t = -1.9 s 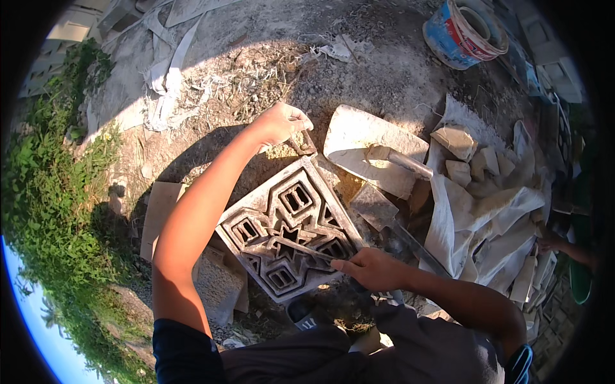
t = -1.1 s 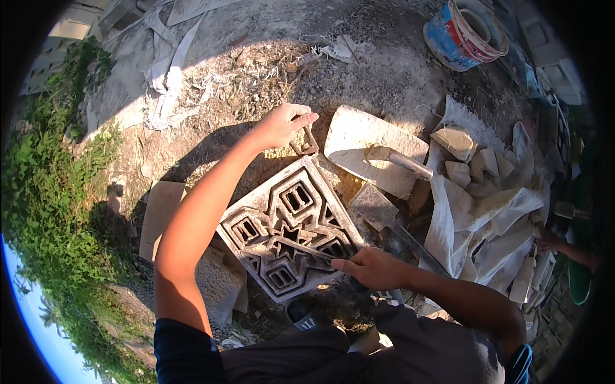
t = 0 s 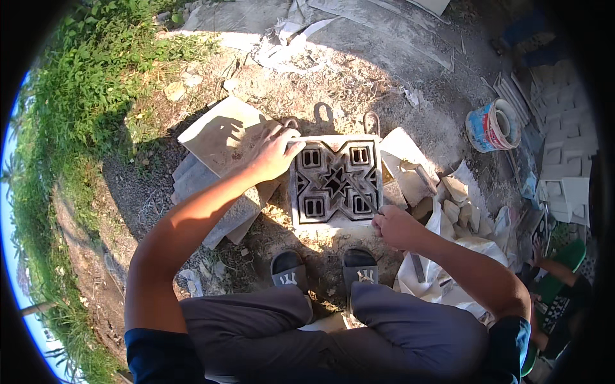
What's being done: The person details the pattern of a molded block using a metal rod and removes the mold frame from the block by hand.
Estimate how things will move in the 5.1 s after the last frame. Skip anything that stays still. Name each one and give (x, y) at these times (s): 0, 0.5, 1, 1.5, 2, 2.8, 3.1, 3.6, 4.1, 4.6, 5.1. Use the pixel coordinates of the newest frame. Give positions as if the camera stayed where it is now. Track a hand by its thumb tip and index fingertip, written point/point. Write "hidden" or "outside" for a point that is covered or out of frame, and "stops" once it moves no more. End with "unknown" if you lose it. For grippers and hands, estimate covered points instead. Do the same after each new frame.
hooked metal rod: (362, 197) (348, 198) (346, 191) (347, 195) (347, 202) (360, 190) (414, 146) (395, 153) (387, 159) (384, 151) (386, 152)
patterned square metal block mold: (335, 181) (335, 181) (335, 181) (335, 181) (335, 181) (335, 181) (340, 183) (337, 194) (338, 200) stops
left hand: (302, 145)/(298, 136) (302, 167)/(285, 160) (307, 175)/(293, 175) (308, 174)/(294, 175) (301, 174)/(292, 179) (302, 166)/(298, 179) (301, 167)/(297, 178) (297, 177)/(297, 187) (293, 184)/(299, 201) (290, 188)/(302, 205) (290, 189)/(305, 204)
right hand: (374, 219)/(375, 215) (358, 214)/(362, 225) (356, 207)/(362, 208) (357, 211)/(352, 215) (352, 207)/(348, 212) (371, 211)/(373, 203) (403, 166)/(406, 171) (387, 164)/(384, 179) (388, 174)/(384, 194) (387, 167)/(386, 188) (387, 167)/(383, 188)

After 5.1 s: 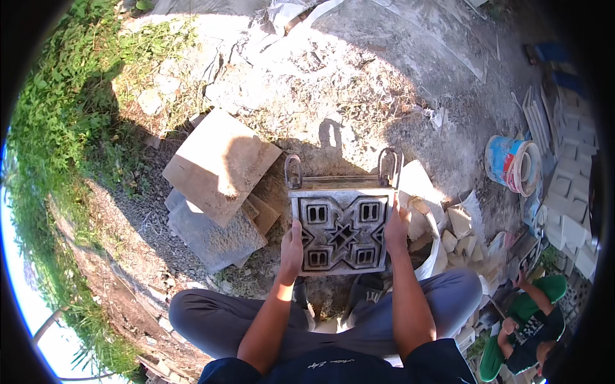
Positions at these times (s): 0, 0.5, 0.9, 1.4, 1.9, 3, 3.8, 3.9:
hooked metal rod: (399, 180) (399, 176) (416, 183) (391, 236) (377, 233) stops
left hand: (293, 220)/(309, 227) (294, 219)/(310, 226) (301, 209)/(304, 214) (330, 200)/(320, 177) (349, 194)/(340, 174) (348, 194)/(337, 181) stops
right hand: (398, 199)/(389, 219) (397, 194)/(391, 212) (410, 197)/(404, 195) (393, 255)/(385, 251) (376, 250)/(367, 251) (378, 231)/(385, 243) (376, 235)/(384, 250) (374, 237)/(381, 252)

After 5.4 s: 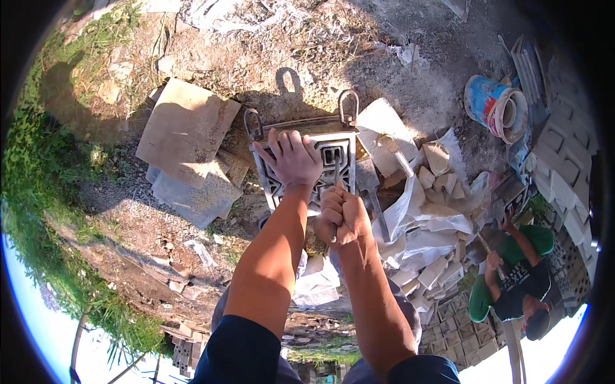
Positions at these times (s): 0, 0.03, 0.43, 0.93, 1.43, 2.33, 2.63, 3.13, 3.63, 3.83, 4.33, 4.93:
hooked metal rod: (337, 173) (337, 174) (334, 174) (332, 182) (336, 178) (360, 176) (348, 174) (361, 167) (357, 174) (343, 184) (338, 175) (345, 175)
left hand: (304, 139)/(293, 134) (304, 140)/(293, 134) (305, 142)/(295, 135) (303, 141)/(295, 136) (306, 134)/(296, 133) (301, 141)/(298, 129) (297, 144)/(296, 126) (298, 144)/(294, 124) (297, 146)/(292, 127) (298, 145)/(294, 125) (296, 144)/(294, 127) (289, 162)/(281, 141)
right hand: (339, 183)/(342, 194) (340, 183)/(343, 194) (336, 182)/(345, 198) (329, 195)/(328, 215) (328, 199)/(324, 215) (345, 204)/(339, 222) (346, 198)/(343, 224) (342, 196)/(342, 221) (348, 197)/(349, 213) (348, 199)/(351, 219) (341, 197)/(337, 204) (340, 202)/(340, 207)

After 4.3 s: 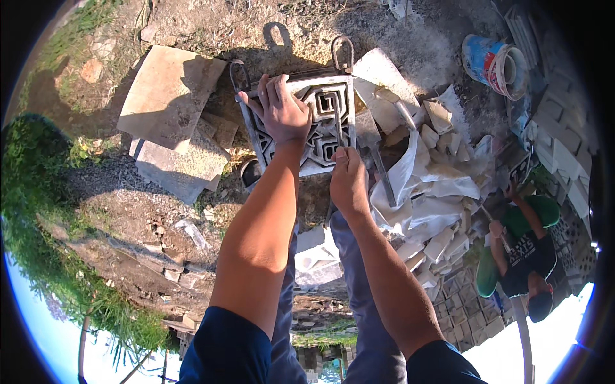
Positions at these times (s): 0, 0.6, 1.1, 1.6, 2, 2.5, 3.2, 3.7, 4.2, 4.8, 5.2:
hooked metal rod: (338, 125) (346, 124) (340, 129) (345, 125) (344, 125) (343, 124) (342, 120) (355, 112) (384, 121) (329, 135) (318, 144)
left hand: (289, 94)/(287, 75) (282, 114)/(273, 90) (283, 117)/(275, 92) (280, 116)/(274, 92) (280, 116)/(274, 93) (280, 117)/(273, 92) (279, 117)/(273, 93) (280, 117)/(273, 92) (279, 117)/(273, 92) (253, 139)/(252, 127) (246, 142)/(256, 133)
right hand: (343, 149)/(338, 158) (343, 154)/(342, 160) (341, 156)/(337, 169) (347, 148)/(349, 173) (349, 146)/(350, 173) (346, 147)/(346, 170) (347, 137)/(349, 163) (354, 137)/(356, 149) (365, 133)/(368, 160) (338, 163)/(343, 169) (325, 168)/(331, 174)

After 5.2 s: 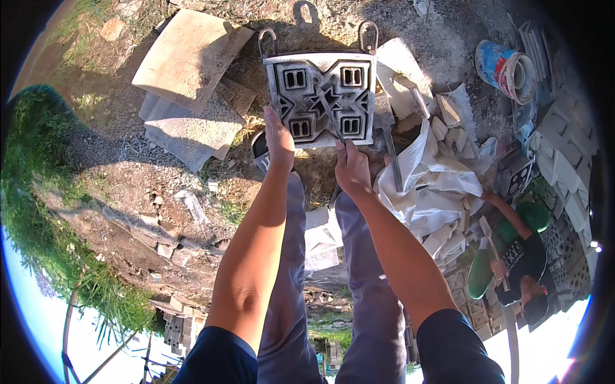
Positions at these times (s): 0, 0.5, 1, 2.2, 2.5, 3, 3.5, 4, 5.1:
hooked metal rod: (332, 119) (362, 109) (342, 102) (380, 102) (375, 105) (384, 83) (372, 88) (304, 70) (335, 100)
patterned square metal block mold: (324, 102) (326, 99) (317, 100) (323, 88) (327, 88) (327, 87) (324, 92) (319, 90) (327, 91)
left hand: (261, 110)/(270, 105) (268, 114)/(265, 107) (269, 84)/(266, 85) (279, 96)/(274, 94) (280, 100)/(276, 95) (280, 100)/(279, 94) (279, 100)/(276, 103) (276, 101)/(278, 104) (274, 103)/(279, 112)
right hand: (338, 142)/(343, 150) (362, 130)/(361, 143) (364, 128)/(369, 146) (383, 131)/(380, 137) (385, 130)/(384, 130) (390, 107)/(392, 119) (367, 110)/(372, 119) (326, 103)/(336, 105) (339, 133)/(345, 134)

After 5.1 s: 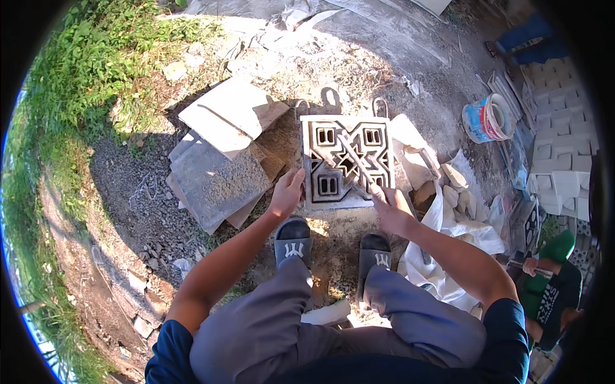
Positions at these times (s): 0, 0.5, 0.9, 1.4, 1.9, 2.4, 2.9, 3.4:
hooked metal rod: (357, 165) (386, 181) (414, 162) (409, 175) (403, 166) stops
flat metal paddle with long handle: (417, 213) (417, 213) (417, 213) (417, 213) (418, 197) (413, 182) (397, 174) (385, 155)
left hand: (301, 171)/(305, 183) (295, 179)/(295, 162) (315, 170)/(305, 146) (342, 182)/(337, 150) (331, 188)/(325, 156) (328, 188)/(321, 154) (325, 187)/(316, 153) (326, 187)/(312, 151)
right hand: (364, 189)/(368, 200) (392, 198)/(391, 216) (423, 188)/(417, 194) (419, 195)/(423, 193) (409, 219)/(414, 217) (412, 206)/(408, 187) (401, 204)/(396, 175) (395, 186)/(385, 157)

